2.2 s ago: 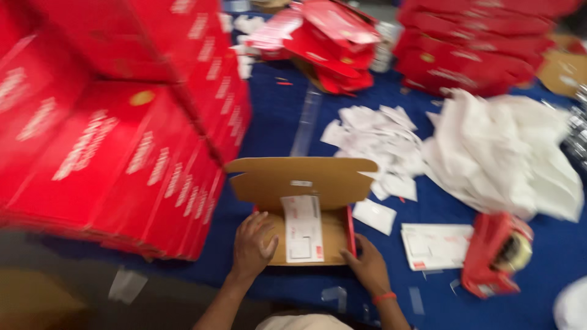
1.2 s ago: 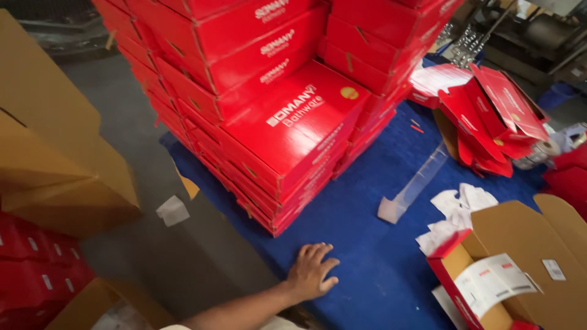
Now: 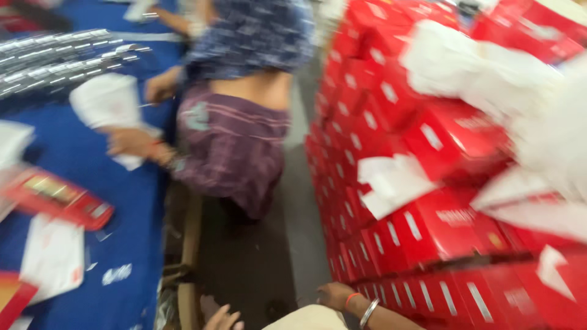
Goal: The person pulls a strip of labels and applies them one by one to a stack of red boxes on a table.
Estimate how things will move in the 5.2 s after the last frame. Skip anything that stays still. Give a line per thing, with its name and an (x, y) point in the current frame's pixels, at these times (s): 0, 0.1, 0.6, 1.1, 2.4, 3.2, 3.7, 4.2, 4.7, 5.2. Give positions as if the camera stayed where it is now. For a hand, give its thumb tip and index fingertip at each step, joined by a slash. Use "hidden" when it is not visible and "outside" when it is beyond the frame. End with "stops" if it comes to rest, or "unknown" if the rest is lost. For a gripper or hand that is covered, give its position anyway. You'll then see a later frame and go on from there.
strip of white QR labels: (393, 182) (393, 182) (393, 182) (357, 115) (374, 117) (381, 126) (405, 128) (412, 130) (408, 148) (406, 150)
left hand: (235, 320)/(229, 311) (267, 310)/(264, 301) (264, 294)/(260, 282) (277, 303)/(266, 297) (301, 295)/(289, 286) (299, 305)/(287, 301) (287, 309)/(277, 307) (282, 310)/(272, 309) (303, 268)/(297, 261) (317, 251)/(312, 247)
right hand: (315, 302)/(316, 291) (332, 292)/(332, 282) (389, 162)/(388, 164) (368, 123)/(358, 126) (376, 132)/(367, 133) (383, 136)/(375, 134) (416, 144)/(407, 141) (424, 146)/(412, 143) (424, 161)/(414, 160) (420, 180)/(411, 174)

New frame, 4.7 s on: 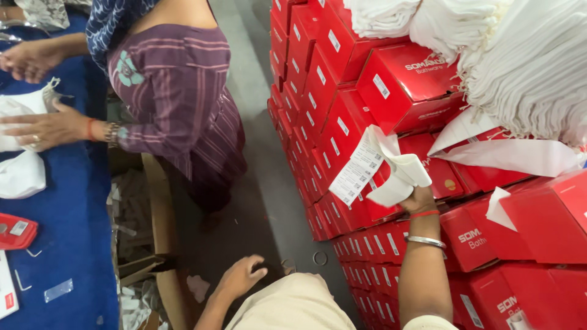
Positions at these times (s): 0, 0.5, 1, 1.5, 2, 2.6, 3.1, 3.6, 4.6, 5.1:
strip of white QR labels: (387, 167) (379, 183) outside outside outside outside outside outside outside outside
left hand: (265, 271)/(260, 260) (278, 258)/(276, 250) (155, 285)/(174, 265) outside outside outside outside outside outside outside
right hand: (412, 164)/(402, 161) (403, 192)/(394, 182) (230, 299)/(238, 293) outside outside (56, 257)/(32, 276) (114, 215)/(97, 204) (146, 222)/(130, 218) stops

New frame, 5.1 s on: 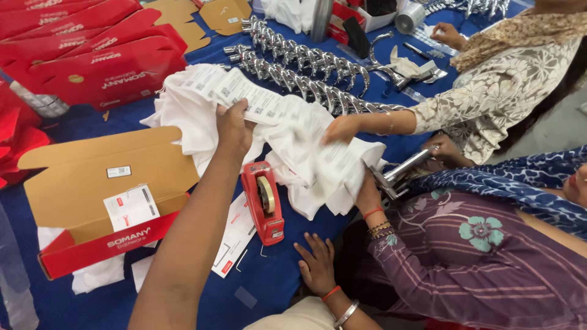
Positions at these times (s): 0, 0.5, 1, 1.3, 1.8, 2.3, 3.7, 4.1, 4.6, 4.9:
open red cardboard box: (112, 204) (112, 204) (112, 204) (112, 204) (121, 202) (123, 213) (128, 199) stops
strip of white QR labels: (261, 105) (399, 66) (399, 66) (399, 66) (399, 66) (399, 66) (399, 66) (344, 156) (328, 166) hidden
left hand: (245, 104)/(237, 95) (255, 132)/(265, 125) outside/(366, 311) (264, 282)/(277, 276) (153, 249)/(143, 238) (163, 241)/(145, 224) (220, 258)/(221, 240) (340, 113)/(349, 129) (348, 134)/(345, 125) (219, 261)/(210, 252)
right hand: (300, 260)/(297, 244) (298, 262)/(295, 245) (299, 262)/(295, 245) (294, 264)/(296, 244) (301, 260)/(297, 242) (299, 259)/(296, 242) (335, 218)/(311, 202) (300, 291)/(298, 281) (308, 301)/(309, 292) (293, 305)/(286, 287)

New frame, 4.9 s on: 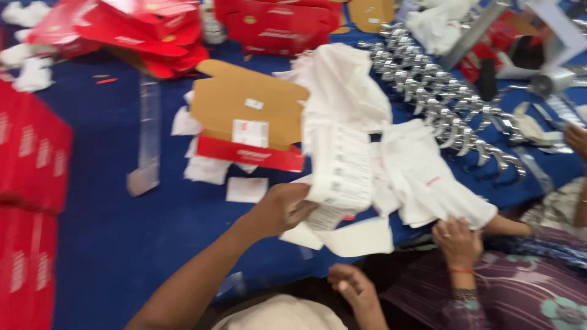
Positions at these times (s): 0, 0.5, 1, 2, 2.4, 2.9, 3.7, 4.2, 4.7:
strip of white QR labels: (339, 183) outside outside outside outside outside outside outside outside
left hand: (317, 206)/(313, 196) (145, 311)/(137, 296) outside outside outside outside outside outside outside
right hand: (338, 283)/(334, 267) (218, 314)/(217, 307) (290, 269)/(280, 273) (250, 302)/(249, 303) (172, 307)/(161, 327) outside outside outside outside

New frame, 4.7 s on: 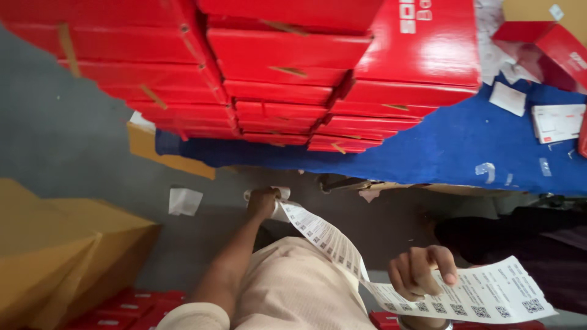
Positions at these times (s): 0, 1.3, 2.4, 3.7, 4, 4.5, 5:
strip of white QR labels: (349, 257) (300, 194) (291, 203) (284, 204) (293, 194) (295, 199) (284, 197)
small white QR label: hidden hidden hidden (371, 173) (368, 159) stops
left hand: (275, 195)/(280, 193) (294, 191)/(291, 172) (276, 186)/(289, 185) (275, 197)/(282, 189) (286, 189)/(294, 183) (282, 177)/(294, 183) (269, 175)/(277, 178)
right hand: (457, 274)/(452, 280) (341, 205)/(316, 181) (311, 208)/(313, 204) (363, 171)/(367, 173) (308, 214)/(320, 185) (305, 211)/(311, 199) (333, 194)/(339, 190)

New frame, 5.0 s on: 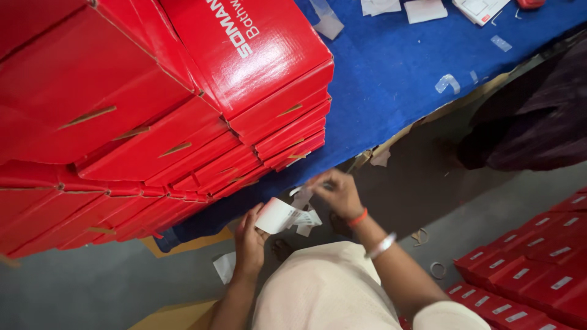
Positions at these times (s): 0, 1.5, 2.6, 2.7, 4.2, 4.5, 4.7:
small white QR label: (302, 195) (297, 157) stops
small white QR label: hidden hidden hidden (299, 186) (301, 150) stops
left hand: (250, 210)/(262, 204) (260, 217)/(270, 209) (258, 212)/(273, 199) (257, 214)/(272, 202) (272, 217)/(270, 202) (286, 225)/(284, 210) (287, 226)/(284, 212)
right hand: (311, 188)/(312, 182) (327, 147)/(335, 149) (299, 210)/(298, 206) (308, 185)/(308, 176) (286, 219)/(280, 194) (293, 224)/(288, 211) (295, 226)/(289, 214)

